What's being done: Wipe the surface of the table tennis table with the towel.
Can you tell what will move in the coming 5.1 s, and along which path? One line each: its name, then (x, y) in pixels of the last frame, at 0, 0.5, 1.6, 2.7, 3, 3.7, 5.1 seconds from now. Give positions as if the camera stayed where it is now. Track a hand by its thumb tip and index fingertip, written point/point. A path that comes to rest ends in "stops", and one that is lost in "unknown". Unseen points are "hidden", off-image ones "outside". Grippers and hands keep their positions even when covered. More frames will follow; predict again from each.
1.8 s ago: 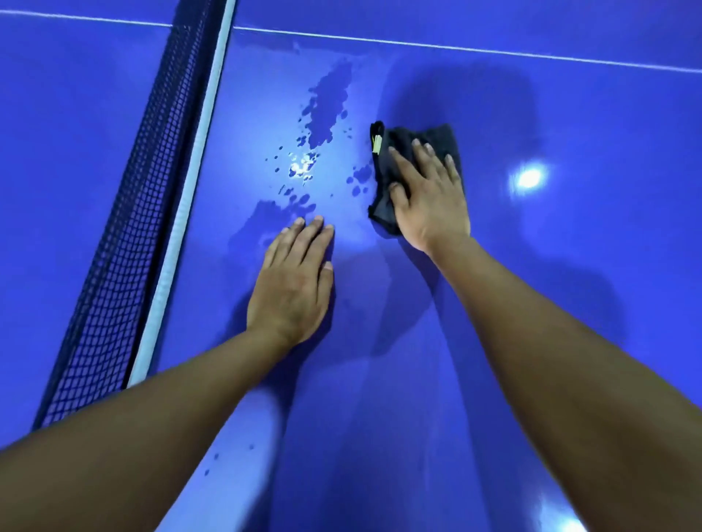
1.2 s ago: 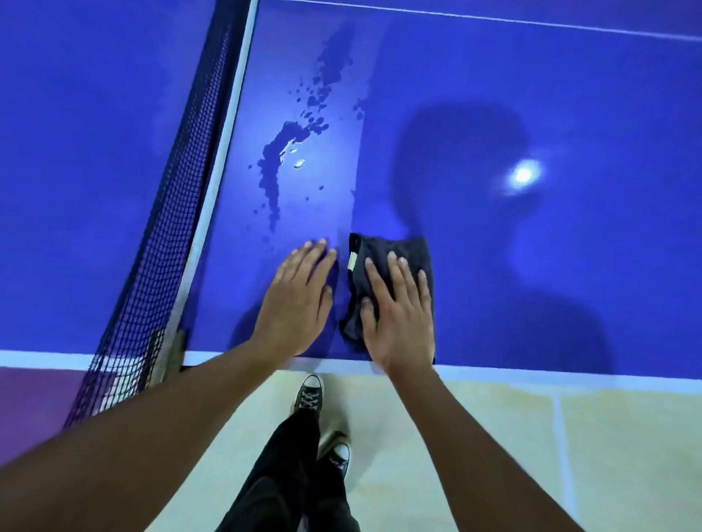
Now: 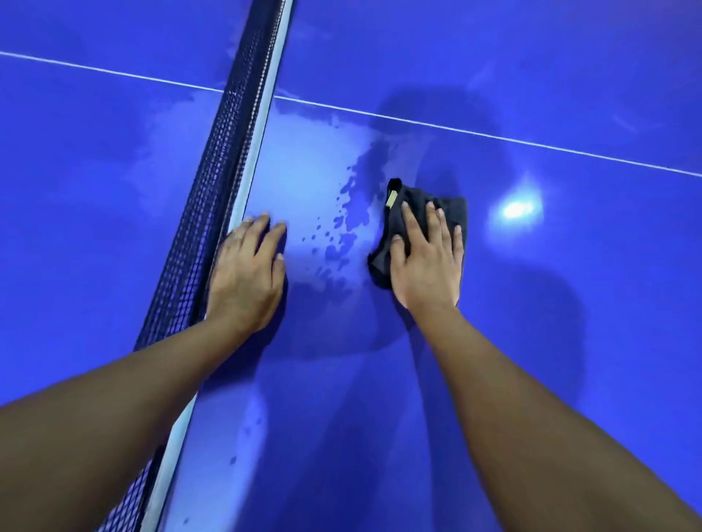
dark gray towel: (420, 234) (413, 130) outside (360, 181) (332, 116) (257, 291) (311, 201)
left hand: (276, 255)/(275, 227) (276, 251)/(276, 221) outside (221, 382)/(209, 341) (217, 380)/(207, 339) (164, 420)/(166, 373) (250, 315)/(248, 282)
right hand: (402, 239)/(413, 206) (399, 136)/(395, 109) outside (349, 191)/(341, 160) (317, 125)/(311, 98) (240, 309)/(224, 272) (295, 206)/(295, 171)

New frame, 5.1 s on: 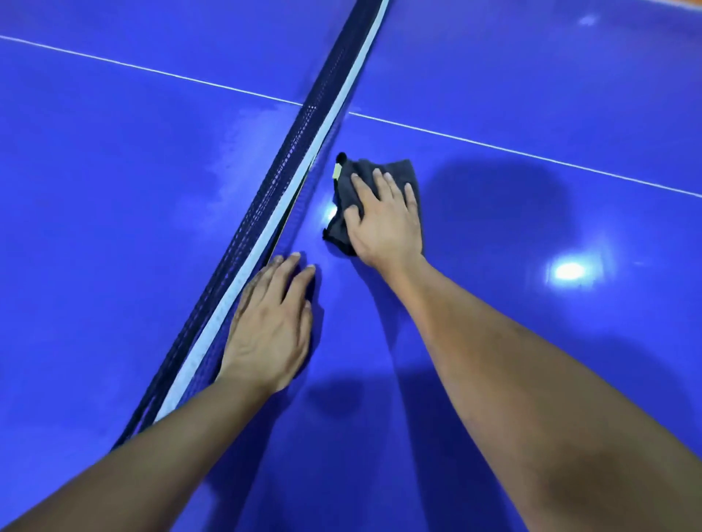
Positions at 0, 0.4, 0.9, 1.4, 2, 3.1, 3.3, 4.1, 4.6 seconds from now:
dark gray towel: (373, 204) (367, 155) (637, 213) (435, 163) (441, 198) (427, 258) (316, 264) (555, 335) (679, 404)
left hand: (302, 300)/(304, 271) (342, 278)/(347, 245) (347, 278)/(348, 245) (340, 278)/(346, 243) (345, 276)/(348, 243) (324, 475)/(328, 408) (321, 474)/(323, 414) (333, 470)/(329, 405) (333, 473)/(328, 410)
right hand: (358, 206)/(362, 175) (353, 155)/(357, 130) (623, 214)/(640, 196) (419, 163)/(433, 138) (428, 200)/(433, 172) (406, 265)/(421, 230) (291, 270)/(304, 230) (537, 345)/(547, 303) (657, 406)/(687, 375)

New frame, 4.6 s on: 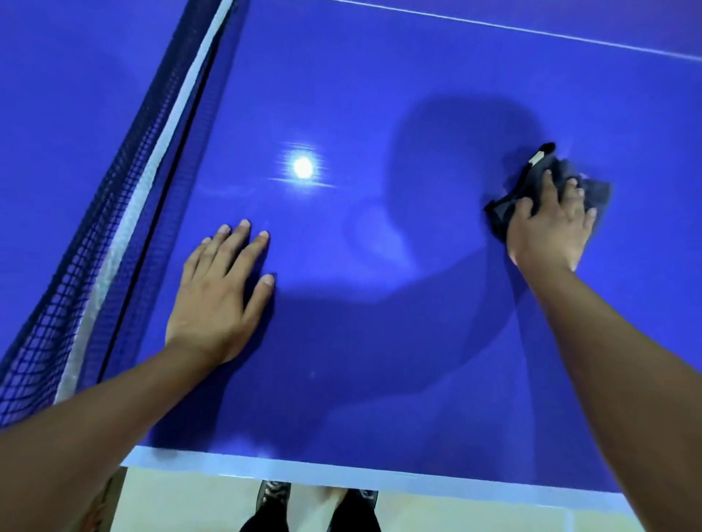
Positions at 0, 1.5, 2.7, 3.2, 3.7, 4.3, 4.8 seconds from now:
dark gray towel: (546, 200) (588, 291) (278, 343) (601, 403) (241, 383) (441, 418) (624, 359)
left hand: (265, 275)/(258, 236) (225, 383)/(226, 337) (186, 525)/(164, 456) (193, 519)/(172, 456) outside/(117, 467) outside/(301, 480) outside/(353, 478)
right hand: (529, 202)/(554, 177) (576, 298)/(597, 268) (255, 362)/(258, 310) (582, 416)/(611, 378) (208, 401)/(229, 344) (421, 432)/(434, 382) (601, 357)/(631, 330)

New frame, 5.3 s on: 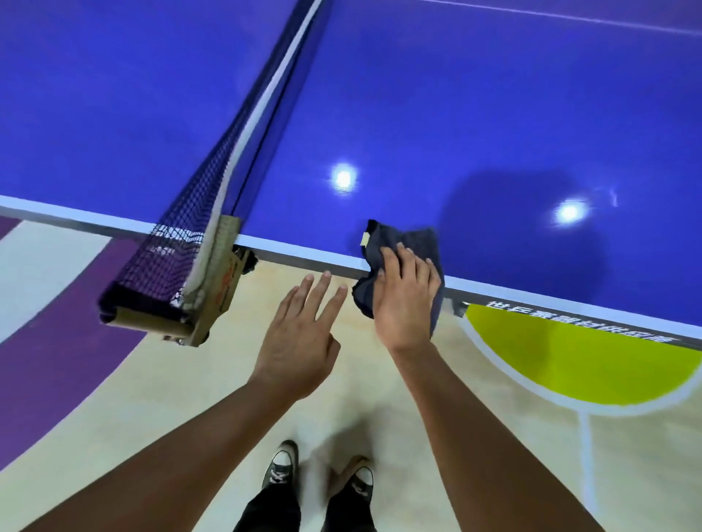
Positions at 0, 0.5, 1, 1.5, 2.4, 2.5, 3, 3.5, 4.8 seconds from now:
dark gray towel: (399, 272) (287, 263) (9, 159) (98, 155) (178, 185) (182, 181) (235, 89) outside (183, 167)
left hand: (325, 337)/(337, 287) (156, 356)/(176, 303) outside outside/(11, 213) (86, 170)/(110, 164) (94, 162)/(117, 155) (160, 83)/(174, 72) (175, 80)/(185, 63) (123, 115)/(135, 101)
right hand: (385, 272)/(388, 254) (287, 258)/(307, 243) outside/(46, 116) (98, 146)/(117, 133) (162, 182)/(180, 157) (167, 178)/(185, 154) (222, 81)/(238, 66) outside (172, 168)/(191, 146)

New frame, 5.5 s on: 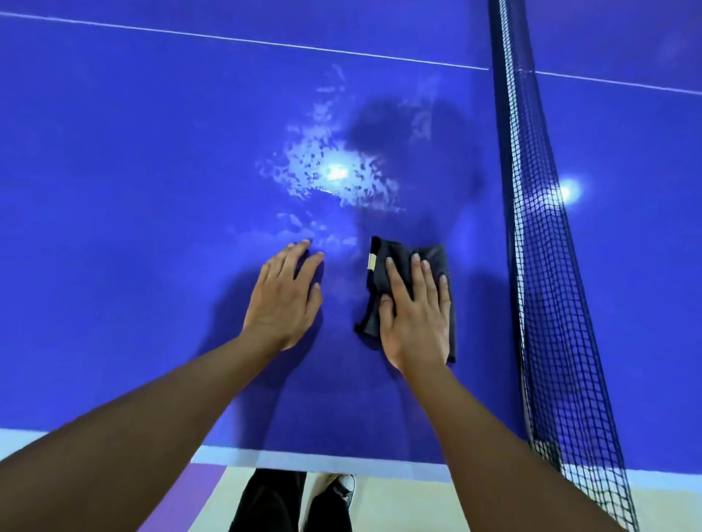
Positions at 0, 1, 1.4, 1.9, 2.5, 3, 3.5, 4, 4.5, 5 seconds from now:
dark gray towel: (408, 296) (427, 64) (385, 110) (353, 247) (302, 410) (307, 230) (341, 76) (314, 75) (266, 196) (219, 376)
left hand: (314, 285)/(314, 260) (326, 189)/(326, 158) (325, 182)/(324, 153) (273, 256)/(272, 231) (229, 319)/(232, 286) (222, 216)/(226, 188) (229, 190)/(229, 163) (230, 190)/(231, 162) (201, 199)/(207, 175) (143, 377)/(150, 338)
right hand: (391, 297)/(397, 262) (417, 65)/(420, 43) (370, 113)/(365, 89) (338, 255)/(329, 224) (286, 424)/(269, 387) (294, 235)/(285, 205) (331, 77)/(328, 55) (300, 78)/(296, 56) (249, 202)/(246, 173) (197, 384)/(198, 343)

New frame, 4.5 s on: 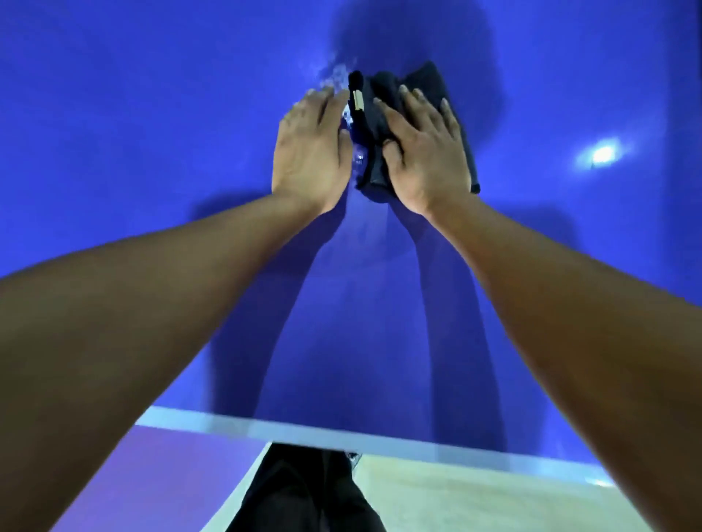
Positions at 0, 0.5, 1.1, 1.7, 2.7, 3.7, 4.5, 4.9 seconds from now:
dark gray towel: (410, 134) (369, 356) (375, 286) (430, 22) (670, 17) (412, 32) outside (520, 119)
left hand: (336, 133)/(335, 101) (279, 353)/(279, 307) (284, 293)/(286, 257) (375, 115)/(376, 92) (399, 109)/(396, 84) (382, 102)/(378, 66) (357, 265)/(350, 216) (353, 264)/(347, 217)
right hand: (391, 141)/(384, 100) (345, 365)/(341, 316) (357, 285)/(360, 237) (415, 16)/outside (658, 20)/outside (394, 37)/outside (698, 139)/outside (502, 114)/(517, 79)

